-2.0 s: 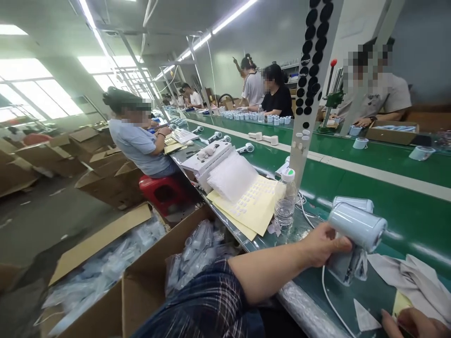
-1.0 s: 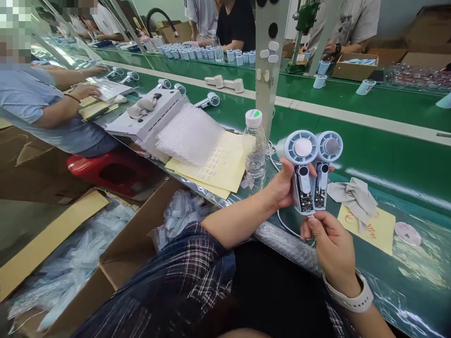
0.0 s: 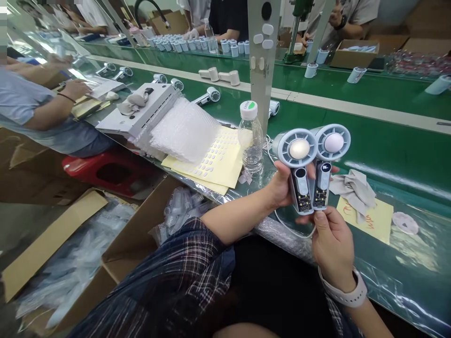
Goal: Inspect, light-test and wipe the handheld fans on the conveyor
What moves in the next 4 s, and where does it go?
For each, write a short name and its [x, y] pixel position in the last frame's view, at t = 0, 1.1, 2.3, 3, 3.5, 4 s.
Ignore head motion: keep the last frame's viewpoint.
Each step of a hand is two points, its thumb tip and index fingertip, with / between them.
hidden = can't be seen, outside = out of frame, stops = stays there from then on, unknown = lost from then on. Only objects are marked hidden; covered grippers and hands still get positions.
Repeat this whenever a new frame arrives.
light blue handheld fan: [299, 169] [324, 163] [326, 168] [325, 169] [326, 169] hidden
light blue handheld fan: [327, 163] [366, 179] [356, 179] [361, 184] [369, 181] [364, 184]
white charging cable: [282, 223] [302, 217] stops
left hand: [278, 162]/[310, 179] [331, 169]/[321, 171] [338, 190]/[321, 175] [338, 186]/[320, 176] [340, 187]/[325, 175] unknown
right hand: [316, 209]/[311, 219] [347, 189]/[346, 182] [340, 194]/[341, 181] [347, 191]/[346, 189] [357, 191]/[350, 186] [357, 187]/[352, 186]

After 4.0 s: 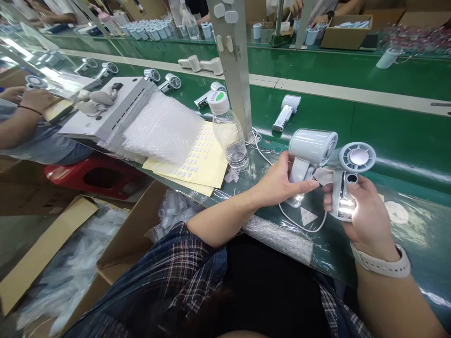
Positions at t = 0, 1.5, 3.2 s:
light blue handheld fan: [351, 177] [369, 186] [373, 191]
right hand: [344, 180]/[339, 179] [381, 189]/[361, 181] [352, 198]/[362, 179]

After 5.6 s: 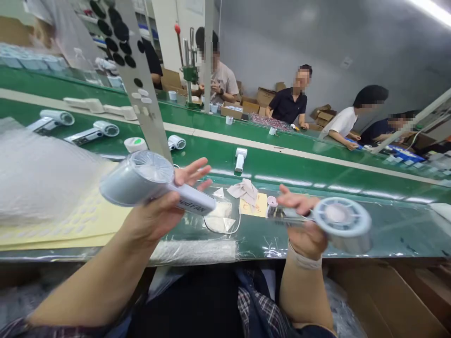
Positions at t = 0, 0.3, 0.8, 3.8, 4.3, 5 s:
light blue handheld fan: [150, 185] [170, 201] hidden [299, 204] stops
light blue handheld fan: [330, 221] [275, 204] [289, 233] [305, 204] stops
light blue handheld fan: [176, 143] [176, 143] [176, 143] [176, 143] [176, 143] [156, 190]
light blue handheld fan: [240, 159] [240, 159] [240, 159] [240, 159] [240, 159] [180, 183]
left hand: [193, 208]/[194, 195] [187, 208]/[170, 163] unknown
right hand: [293, 224]/[288, 215] [261, 208]/[286, 184] [286, 248]/[293, 208] unknown

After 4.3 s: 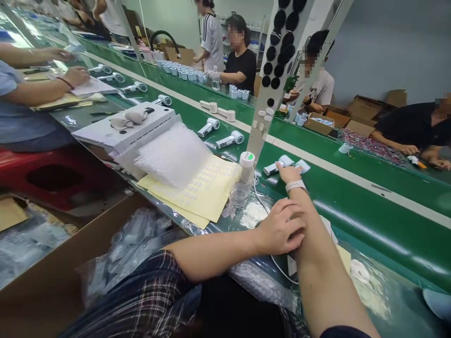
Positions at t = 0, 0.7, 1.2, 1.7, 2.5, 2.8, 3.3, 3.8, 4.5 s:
light blue handheld fan: [278, 165] [283, 207] [296, 229] [289, 220] [280, 206] [283, 214] [285, 210] [302, 217] [312, 227]
light blue handheld fan: [302, 167] [296, 201] [309, 223] [307, 217] [302, 207] [306, 212] [299, 219] [343, 233] [344, 236]
white charging cable: [273, 259] [273, 259] [274, 263] [257, 269] [261, 264] [260, 271] [270, 267] [277, 260] [277, 260]
left hand: [300, 236]/[304, 229] [281, 191]/[295, 202] [299, 216]/[307, 222] unknown

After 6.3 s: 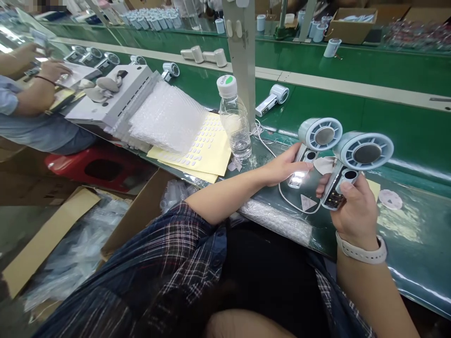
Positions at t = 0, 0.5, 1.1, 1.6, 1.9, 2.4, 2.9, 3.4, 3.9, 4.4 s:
light blue handheld fan: [314, 148] [307, 150] [324, 155] [324, 156] [318, 152] [315, 155] [326, 159] [325, 161] [327, 171] [317, 183]
light blue handheld fan: [355, 165] [356, 164] [369, 169] [371, 170] [361, 168] [359, 177] [371, 175] [359, 177] [377, 186] [366, 198]
left hand: [321, 168]/[314, 151] [322, 161]/[305, 149] [315, 158]/[309, 155] [314, 158]/[310, 156] [320, 168]/[318, 157] [311, 160]/[314, 158] [321, 171]/[304, 159] [324, 163]/[305, 162] [317, 189]/[322, 169] [318, 176]/[328, 175]
right hand: [338, 179]/[335, 172] [358, 173]/[337, 170] [371, 178]/[350, 166] [377, 180]/[346, 169] [367, 175]/[343, 167] [375, 179]/[348, 174] [377, 175]/[374, 161] [360, 178]/[355, 171] [332, 191]/[361, 172] [321, 205]/[357, 178]

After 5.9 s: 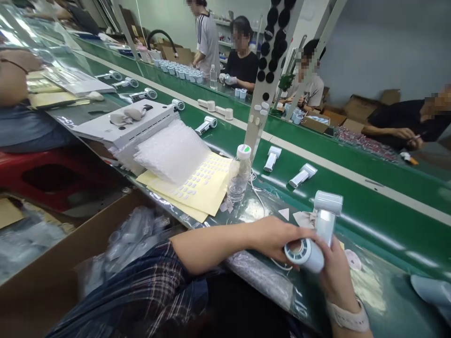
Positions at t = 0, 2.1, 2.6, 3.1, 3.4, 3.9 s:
light blue handheld fan: hidden [310, 218] [352, 243] [392, 267] [442, 291] hidden
left hand: [296, 270]/[316, 238] [299, 242]/[307, 203] [304, 252]/[307, 226] [295, 254]/[301, 236] [293, 257]/[299, 241] [295, 247]/[299, 233]

